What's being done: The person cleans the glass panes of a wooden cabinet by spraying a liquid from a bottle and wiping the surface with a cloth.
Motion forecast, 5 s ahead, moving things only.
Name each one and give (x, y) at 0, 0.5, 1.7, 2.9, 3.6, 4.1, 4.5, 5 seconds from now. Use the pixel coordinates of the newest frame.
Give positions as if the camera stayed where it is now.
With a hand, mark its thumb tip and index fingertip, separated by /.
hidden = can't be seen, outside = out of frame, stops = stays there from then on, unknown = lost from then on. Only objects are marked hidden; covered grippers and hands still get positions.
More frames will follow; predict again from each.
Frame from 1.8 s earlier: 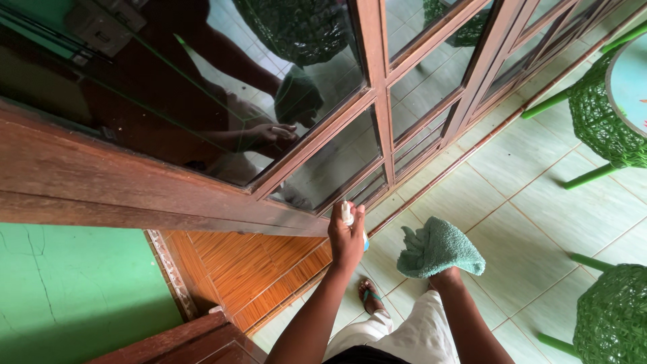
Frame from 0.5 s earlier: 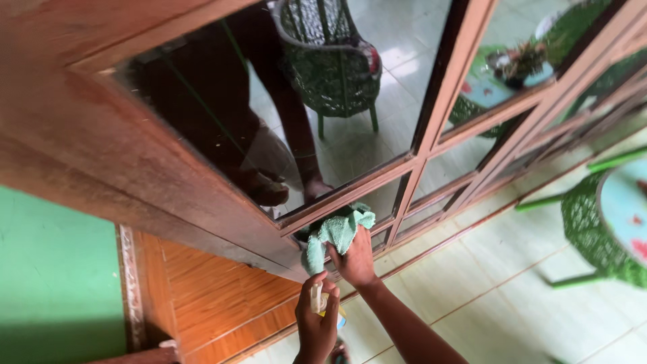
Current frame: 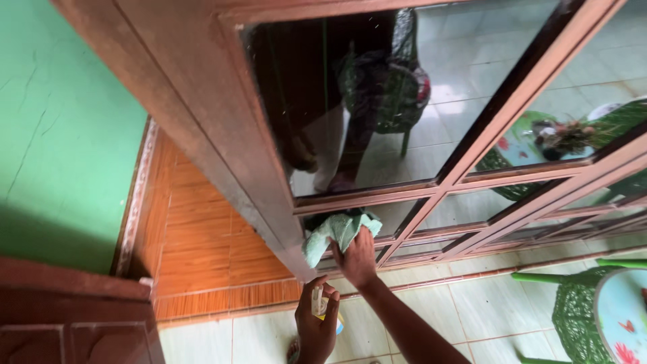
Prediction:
green cleaning cloth: (340, 231) (362, 229) (359, 242) (345, 229) (326, 228) (320, 226) (373, 221) (330, 220)
yellow spray bottle: (323, 305) (326, 311) (305, 323) (296, 335) (303, 335) stops
left hand: (336, 297)/(329, 280) (341, 302)/(331, 287) (314, 307)/(303, 291) (309, 325)/(299, 307) (315, 326)/(304, 308) stops
right hand: (331, 240)/(340, 227) (358, 223)/(344, 221) (351, 260)/(339, 253) (344, 246)/(332, 240) (319, 242)/(310, 235) (312, 240)/(310, 237) (367, 232)/(370, 224) (323, 237)/(326, 232)

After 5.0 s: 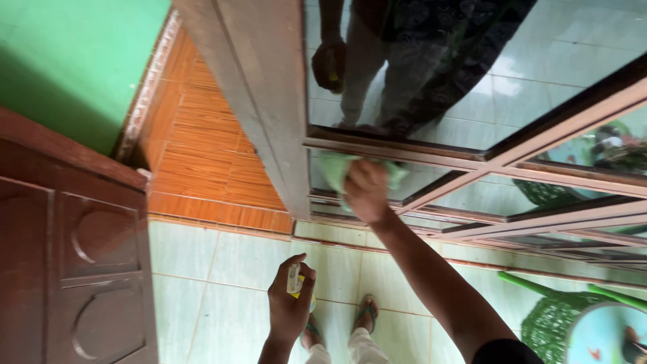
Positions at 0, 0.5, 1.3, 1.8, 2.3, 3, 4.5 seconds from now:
green cleaning cloth: (352, 173) (399, 187) (401, 180) (375, 188) (352, 190) (362, 191) (422, 201)
yellow spray bottle: (296, 282) (311, 284) (310, 285) (313, 271) (300, 285) (297, 304) (308, 307)
left hand: (310, 276)/(304, 257) (327, 279)/(320, 260) (322, 277)/(316, 258) (326, 267)/(318, 248) (313, 280)/(307, 260) (306, 292)/(298, 273) (316, 295)/(308, 277)
right hand: (339, 189)/(344, 185) (381, 199)/(389, 189) (421, 189)/(414, 175) (398, 189)/(373, 178) (352, 192)/(332, 185) (355, 187)/(343, 192) (415, 206)/(406, 198)

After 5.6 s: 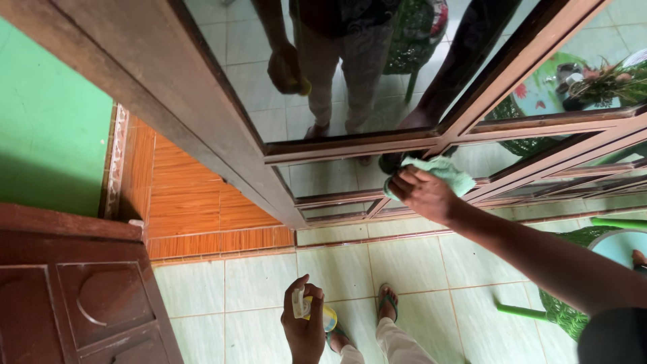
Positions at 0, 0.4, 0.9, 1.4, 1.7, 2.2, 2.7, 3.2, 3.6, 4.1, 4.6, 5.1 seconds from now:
green cleaning cloth: (437, 175) (416, 194) (378, 190) (401, 167) (401, 166) (400, 166) (404, 162) (386, 167) (386, 164) (333, 178) (393, 193) (315, 177)
yellow spray bottle: (313, 309) (325, 309) (326, 305) (322, 307) (323, 308) (329, 303) (330, 304) (325, 308) (321, 307) (308, 315) (286, 325) (280, 334)
left hand: (318, 294)/(307, 278) (332, 296)/(321, 277) (331, 290)/(322, 271) (325, 291)/(314, 275) (326, 291)/(315, 274) (333, 285)/(323, 269) (333, 285)/(323, 270) (330, 288)/(320, 271) (325, 289)/(316, 273) (313, 299)/(304, 283) (290, 309)/(279, 292) (282, 318)/(273, 300)
right hand: (405, 185)/(399, 182) (392, 204)/(387, 197) (391, 193)/(397, 180) (393, 174)/(406, 157) (393, 172)/(402, 157) (399, 174)/(406, 155) (400, 176)/(405, 154) (374, 173)/(376, 163) (367, 167)/(379, 153) (306, 191)/(289, 183) (365, 210)/(353, 197) (314, 190)/(315, 179)

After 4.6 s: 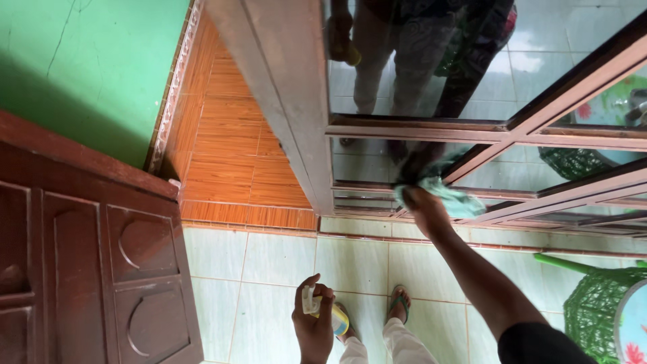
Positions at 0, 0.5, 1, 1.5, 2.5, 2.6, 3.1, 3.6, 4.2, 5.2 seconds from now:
green cleaning cloth: (442, 196) (365, 171) (382, 225) (408, 262) (425, 163) (412, 167) (414, 155) (417, 166) (431, 162) (458, 319)
yellow spray bottle: (325, 309) (317, 317) (330, 311) (360, 291) (341, 286) (340, 286) (341, 286) (334, 295) (344, 232) (371, 259)
left hand: (330, 294)/(320, 277) (321, 302)/(313, 284) (335, 299)/(327, 280) (369, 278)/(362, 262) (348, 273)/(340, 257) (346, 272)/(338, 257) (347, 275)/(340, 258) (341, 280)/(331, 266) (355, 221)/(347, 204) (385, 245)/(372, 236)
right hand: (409, 210)/(398, 196) (362, 184)/(366, 173) (385, 230)/(380, 218) (430, 247)/(424, 246) (410, 158)/(427, 154) (411, 161)/(419, 162) (425, 160)/(432, 148) (402, 167)/(431, 160) (399, 158)/(415, 156) (466, 317)/(464, 306)

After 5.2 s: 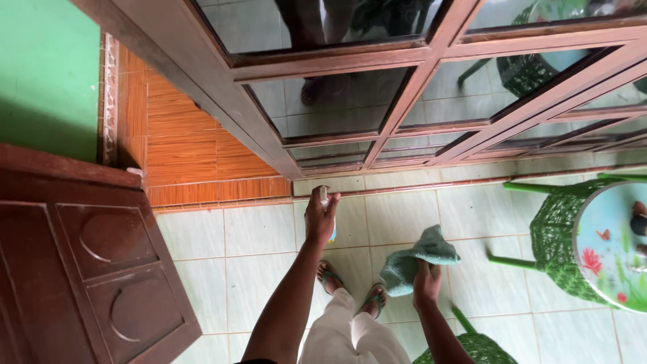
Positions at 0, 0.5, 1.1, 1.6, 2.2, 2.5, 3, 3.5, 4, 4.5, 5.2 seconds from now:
green cleaning cloth: (417, 260) (431, 274) (428, 281) (412, 253) (413, 239) (398, 253) (395, 265) (392, 268) (395, 269) (391, 252) (369, 183)
yellow spray bottle: (328, 210) (329, 242) (327, 249) (326, 239) (327, 231) (329, 234) (330, 239) (341, 232) (342, 232) (336, 234) (312, 219)
left hand: (339, 196)/(328, 189) (338, 224)/(327, 216) (334, 229)/(324, 224) (333, 214)/(321, 210) (336, 215)/(327, 216) (339, 218)/(329, 218) (339, 221)/(330, 217) (353, 218)/(344, 217) (356, 220)/(347, 222) (349, 217)/(340, 212) (318, 213)/(315, 203)
right hand: (423, 257)/(423, 248) (428, 276)/(428, 265) (423, 290)/(420, 280) (411, 265)/(411, 257) (406, 244)/(404, 238) (394, 256)/(394, 250) (390, 268)/(389, 262) (386, 271)/(385, 265) (389, 271)/(389, 265) (385, 255)/(386, 249) (366, 187)/(366, 180)

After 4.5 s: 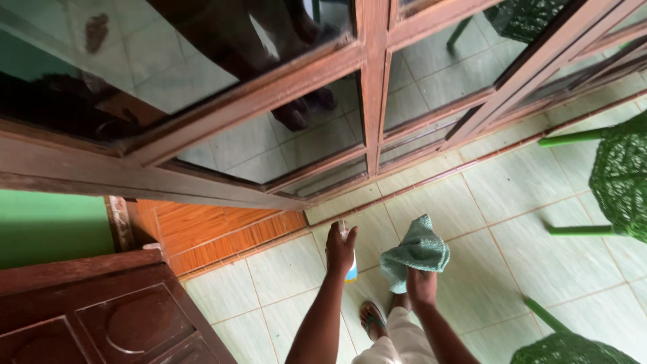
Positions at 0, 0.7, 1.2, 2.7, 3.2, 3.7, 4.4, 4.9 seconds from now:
green cleaning cloth: (416, 253) (368, 185) (314, 170) (383, 167) (357, 174) (336, 182) (387, 156) (359, 169)
yellow spray bottle: (348, 251) (318, 242) (301, 275) (295, 258) (291, 245) (293, 252) (290, 259) (306, 230)
left hand: (356, 228)/(346, 226) (322, 234)/(317, 224) (306, 264)/(301, 256) (295, 251)/(287, 238) (285, 235)/(281, 223) (290, 240)/(283, 226) (289, 246)/(279, 231) (301, 227)/(298, 215)
right hand: (409, 259)/(409, 251) (365, 189)/(364, 183) (314, 172)/(321, 159) (379, 168)/(367, 157) (371, 171)/(357, 165) (350, 180)/(340, 176) (382, 161)/(381, 154) (374, 164)/(366, 158)

